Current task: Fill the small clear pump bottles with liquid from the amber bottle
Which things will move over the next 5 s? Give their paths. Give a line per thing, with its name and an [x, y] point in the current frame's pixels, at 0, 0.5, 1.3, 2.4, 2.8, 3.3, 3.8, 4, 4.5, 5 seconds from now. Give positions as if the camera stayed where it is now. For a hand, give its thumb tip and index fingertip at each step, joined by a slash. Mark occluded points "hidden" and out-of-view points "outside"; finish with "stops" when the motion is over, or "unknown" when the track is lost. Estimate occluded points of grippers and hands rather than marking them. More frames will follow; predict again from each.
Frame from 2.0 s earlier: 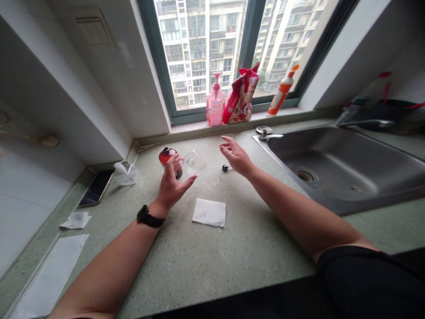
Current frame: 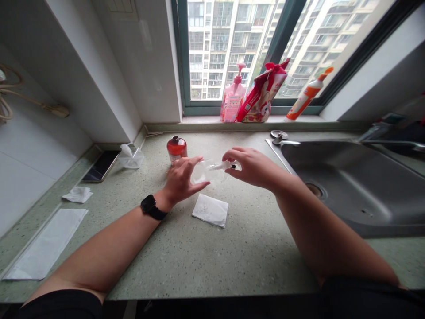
small clear square bottle: [201, 172] [201, 173] [201, 174] [203, 176] [206, 176] [206, 176] [205, 167] [205, 165] [152, 155] [106, 174]
white pump head with tube: [227, 165] [220, 167] [220, 168] [219, 171] [219, 172] [218, 170] [216, 170] [203, 161] [158, 134] [106, 160]
left hand: [209, 182]/[203, 159] [210, 182]/[205, 158] [208, 182]/[207, 161] [206, 182]/[211, 165] [206, 183]/[211, 166] [207, 183]/[211, 167] [205, 181]/[213, 168] [208, 182]/[213, 165] [162, 165]/[139, 139] [121, 175]/[97, 163]
right hand: [228, 170]/[224, 165] [220, 172]/[214, 169] [216, 176]/[214, 169] [213, 177]/[215, 170] [214, 177]/[216, 173] [213, 175]/[218, 174] [210, 171]/[220, 179] [208, 170]/[225, 179] [239, 148]/[240, 152] [241, 152]/[241, 154]

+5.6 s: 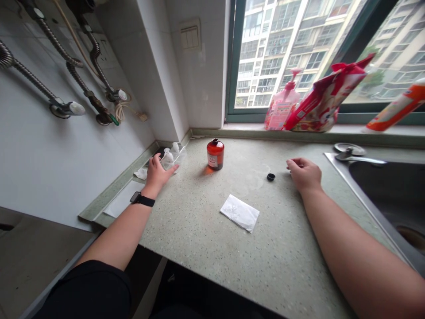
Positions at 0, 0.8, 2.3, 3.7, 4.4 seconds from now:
amber bottle: [215, 155] [215, 153] [226, 163] [229, 175] [223, 158]
black bottle cap: [271, 176] [271, 176] [230, 144] [234, 154] [229, 146]
left hand: [175, 166]/[161, 155] [222, 163]/[212, 146] [233, 173]/[225, 155] [226, 183]/[240, 168] [230, 168]/[224, 150]
right hand: [287, 162]/[287, 165] [276, 165]/[276, 167] [228, 144]/[229, 140] [237, 152]/[227, 148] [228, 148]/[227, 140]

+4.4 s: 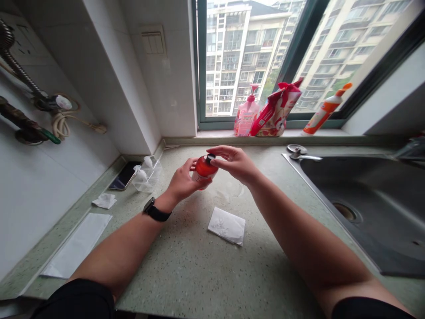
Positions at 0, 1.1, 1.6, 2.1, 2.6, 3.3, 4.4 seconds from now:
amber bottle: [204, 171] [203, 171] [204, 170] [192, 168] [169, 166] [168, 169] [164, 167]
black bottle cap: [210, 159] [214, 164] [215, 161] [200, 162] [169, 154] hidden [162, 155]
left hand: [212, 181]/[203, 162] [205, 181]/[201, 163] [209, 180]/[202, 162] [190, 179]/[192, 158] [173, 171]/[168, 155] [173, 171]/[165, 157] [202, 177]/[183, 188]
right hand: [209, 162]/[207, 153] [217, 172]/[211, 162] [217, 162]/[212, 162] [210, 164]/[210, 153] [213, 164]/[209, 147] [215, 164]/[211, 148] [244, 169]/[253, 185]

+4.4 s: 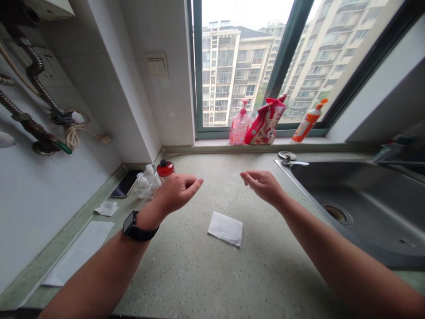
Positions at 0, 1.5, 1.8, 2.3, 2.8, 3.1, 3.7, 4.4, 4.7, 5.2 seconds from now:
amber bottle: [166, 173] [166, 173] [166, 173] [166, 173] [168, 175] [169, 175] [218, 171] [220, 180] stops
black bottle cap: [164, 163] [164, 163] [164, 163] [164, 163] [163, 163] [165, 163] [220, 153] [224, 160] [218, 161] [224, 164]
left hand: [202, 182]/[185, 192] [194, 196]/[182, 205] [194, 196]/[181, 204] [180, 185]/[174, 197] [175, 177]/[154, 157] [175, 179]/[159, 161] [229, 178]/[211, 149] [228, 185]/[215, 159] [225, 184]/[213, 157] [227, 187]/[216, 157]
right hand: [239, 174]/[248, 189] [238, 198]/[249, 210] [237, 197]/[248, 210] [235, 197]/[247, 211] [233, 197]/[245, 211] [232, 197]/[244, 210] [231, 143]/[235, 150] [215, 162]/[221, 164] [226, 159]/[223, 151] [215, 169]/[213, 162]

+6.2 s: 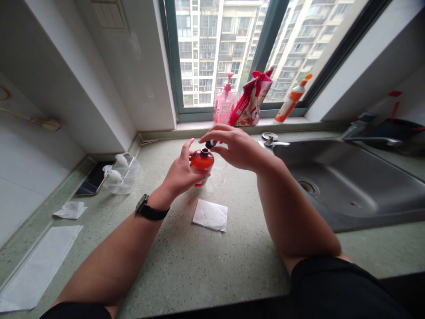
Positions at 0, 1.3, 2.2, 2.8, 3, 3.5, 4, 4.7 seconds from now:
small clear square bottle: [117, 183] [117, 183] [129, 180] [138, 178] [171, 170] [193, 171] [187, 163] [182, 159]
white pump head with tube: [110, 172] [110, 172] [122, 166] [131, 162] [162, 154] [189, 150] [194, 146] [192, 144]
black bottle cap: [210, 144] [240, 165] stops
left hand: [209, 175]/[195, 139] [210, 172]/[193, 146] [144, 151]/[125, 143] [135, 161]/[136, 158] [166, 157]/[164, 151] [198, 167]/[180, 130] [198, 175]/[185, 155] [193, 172]/[179, 152]
right hand: [210, 148]/[199, 146] [239, 172]/[236, 163] [223, 156]/[224, 148] [215, 156]/[213, 147] [198, 158]/[196, 155] [184, 161]/[190, 158] [182, 162]/[191, 155] [187, 166]/[188, 151]

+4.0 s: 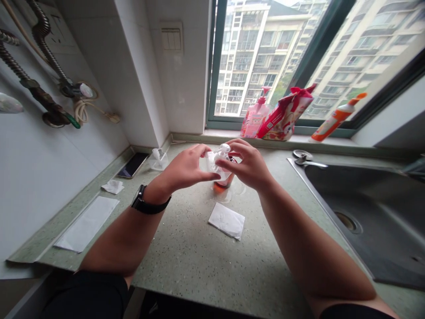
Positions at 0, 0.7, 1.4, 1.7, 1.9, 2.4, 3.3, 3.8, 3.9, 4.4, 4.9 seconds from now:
small clear square bottle: [214, 165] [210, 161] [209, 160] [210, 160] [209, 159] [209, 160] [205, 159] [199, 146] [200, 145] [197, 160] [198, 171]
white pump head with tube: [224, 151] [223, 149] [226, 149] [227, 147] [224, 146] [227, 145] [251, 158] [286, 164] [292, 182] [285, 187] [287, 187]
left hand: [223, 178]/[213, 158] [218, 174]/[208, 154] [221, 173]/[210, 154] [221, 172]/[209, 154] [220, 173]/[208, 153] [220, 174]/[209, 155] [212, 169]/[206, 148] [206, 158]/[197, 137] [205, 156]/[195, 138] [201, 164]/[192, 152] [201, 174]/[192, 163]
right hand: [212, 162]/[219, 158] [215, 167]/[217, 154] [215, 164]/[214, 153] [218, 159]/[221, 146] [219, 158]/[219, 148] [218, 158]/[220, 149] [243, 163]/[245, 159] [282, 167]/[285, 168] [282, 179]/[285, 179] [283, 187]/[281, 187] [285, 182]/[281, 183]

